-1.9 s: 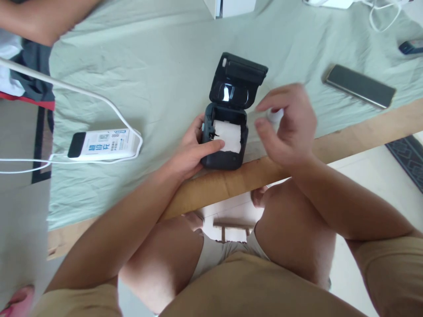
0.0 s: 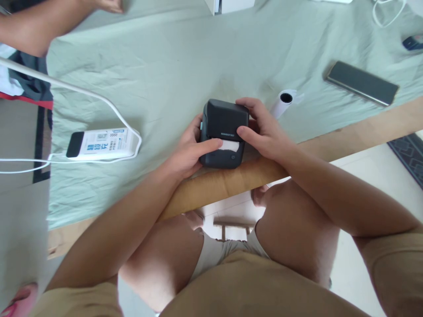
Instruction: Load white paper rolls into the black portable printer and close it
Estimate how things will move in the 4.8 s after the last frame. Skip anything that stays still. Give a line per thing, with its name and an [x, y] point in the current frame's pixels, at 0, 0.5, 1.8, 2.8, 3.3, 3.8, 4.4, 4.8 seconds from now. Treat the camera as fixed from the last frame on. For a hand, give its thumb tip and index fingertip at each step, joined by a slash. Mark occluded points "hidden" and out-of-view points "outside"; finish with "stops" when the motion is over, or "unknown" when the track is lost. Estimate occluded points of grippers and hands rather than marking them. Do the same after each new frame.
left hand: [229, 143]/[216, 118] [229, 143]/[216, 118] [228, 143]/[215, 119] [225, 128]/[215, 118] [225, 130]/[215, 117] [225, 131]/[215, 117] [214, 116]/[217, 119] [210, 115]/[212, 120]

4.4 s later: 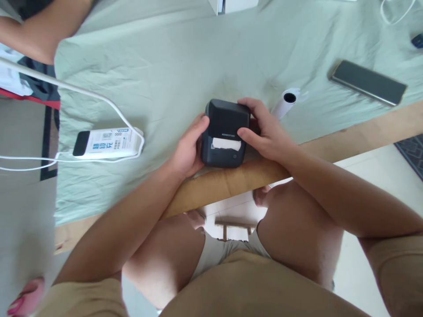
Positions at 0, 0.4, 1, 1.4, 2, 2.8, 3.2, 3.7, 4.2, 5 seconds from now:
white paper roll with narrow core: hidden hidden hidden [231, 128] [230, 129] [273, 121] [256, 120] stops
white paper roll with wide black core: [286, 103] [286, 103] [286, 103] [286, 103] [286, 103] [286, 103] [286, 103] [286, 102] [285, 101] [300, 88]
left hand: [217, 116]/[220, 119] [213, 115]/[215, 120] [209, 110]/[217, 118] [206, 111]/[219, 115] [205, 111]/[218, 116] [206, 110]/[217, 120] [204, 112]/[216, 120] [206, 108]/[215, 121] [205, 107]/[216, 119] [210, 111]/[217, 118]
right hand: [234, 131]/[229, 106] [236, 133]/[235, 103] [237, 137]/[237, 114] [254, 103]/[253, 98] [236, 127]/[229, 119] [246, 132]/[258, 125] [253, 134]/[249, 116] [269, 115]/[272, 94] [273, 113]/[276, 92] [282, 110]/[308, 69]

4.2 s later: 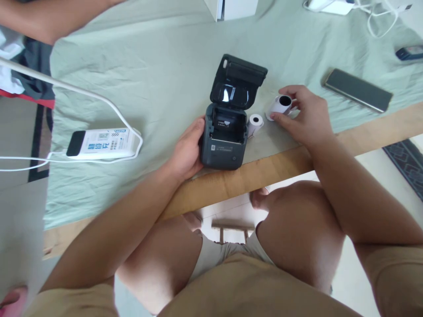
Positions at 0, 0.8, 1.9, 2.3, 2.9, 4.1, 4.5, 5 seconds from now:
white paper roll with wide black core: [281, 106] [295, 94] [226, 130] [227, 132] [226, 132] hidden hidden hidden
left hand: [204, 110]/[214, 122] [208, 114]/[216, 120] [220, 118]/[220, 125] [219, 116]/[220, 123] [232, 145]/[218, 124] [228, 133]/[220, 127] [210, 116]/[222, 125] [200, 115]/[211, 129]
right hand: [270, 117]/[273, 97] [279, 114]/[302, 76] [226, 138]/[225, 138] [227, 141]/[224, 145] [231, 143]/[229, 143] [233, 138]/[230, 107] [238, 130]/[232, 108] [235, 141]/[233, 114]

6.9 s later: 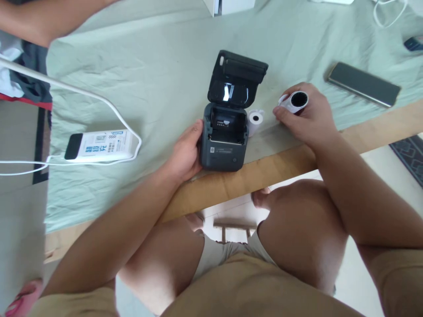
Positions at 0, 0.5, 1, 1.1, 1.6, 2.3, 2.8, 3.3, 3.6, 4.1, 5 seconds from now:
white paper roll with narrow core: [254, 122] [254, 122] [255, 121] [256, 122] [254, 124] [254, 124] [255, 124] [254, 124] [254, 123] [255, 121] [236, 115]
white paper roll with wide black core: [295, 102] [284, 101] stops
right hand: [269, 112]/[280, 104] [271, 116]/[277, 90] [252, 134]/[247, 109] [252, 133]/[248, 116] [251, 136]/[247, 125] [251, 135]/[245, 121] [251, 135]/[245, 121] [247, 135]/[246, 122] [250, 136]/[250, 119] [253, 133]/[256, 119] [234, 126]/[236, 121]

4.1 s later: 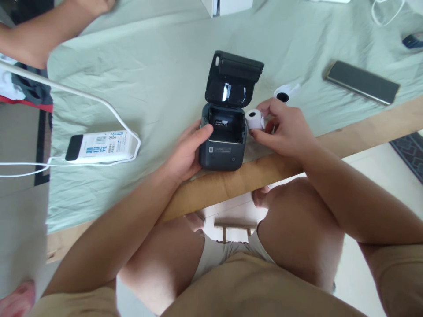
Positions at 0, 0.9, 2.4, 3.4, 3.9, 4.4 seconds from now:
white paper roll with narrow core: [254, 120] [234, 114] hidden hidden hidden hidden
left hand: [215, 114]/[219, 127] [219, 119]/[222, 127] [229, 152]/[213, 116] [224, 131]/[218, 121] [227, 128]/[226, 124] [219, 121]/[231, 122]
right hand: [252, 132]/[254, 118] [233, 125]/[234, 120] [239, 136]/[237, 106] [230, 141]/[229, 104] [226, 138]/[229, 102] [230, 132]/[226, 103]

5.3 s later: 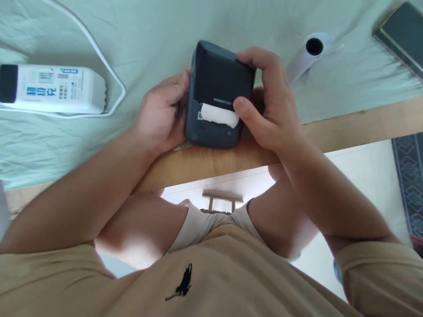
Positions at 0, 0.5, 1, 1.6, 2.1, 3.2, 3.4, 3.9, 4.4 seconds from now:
white paper roll with narrow core: hidden hidden [221, 92] [224, 98] hidden hidden hidden [346, 58] [346, 58]
white paper roll with wide black core: [307, 56] [307, 56] [307, 56] [307, 56] [307, 56] [303, 63] [311, 58] [267, 95] [272, 95]
right hand: [231, 101]/[226, 63] [227, 114]/[233, 57] unknown

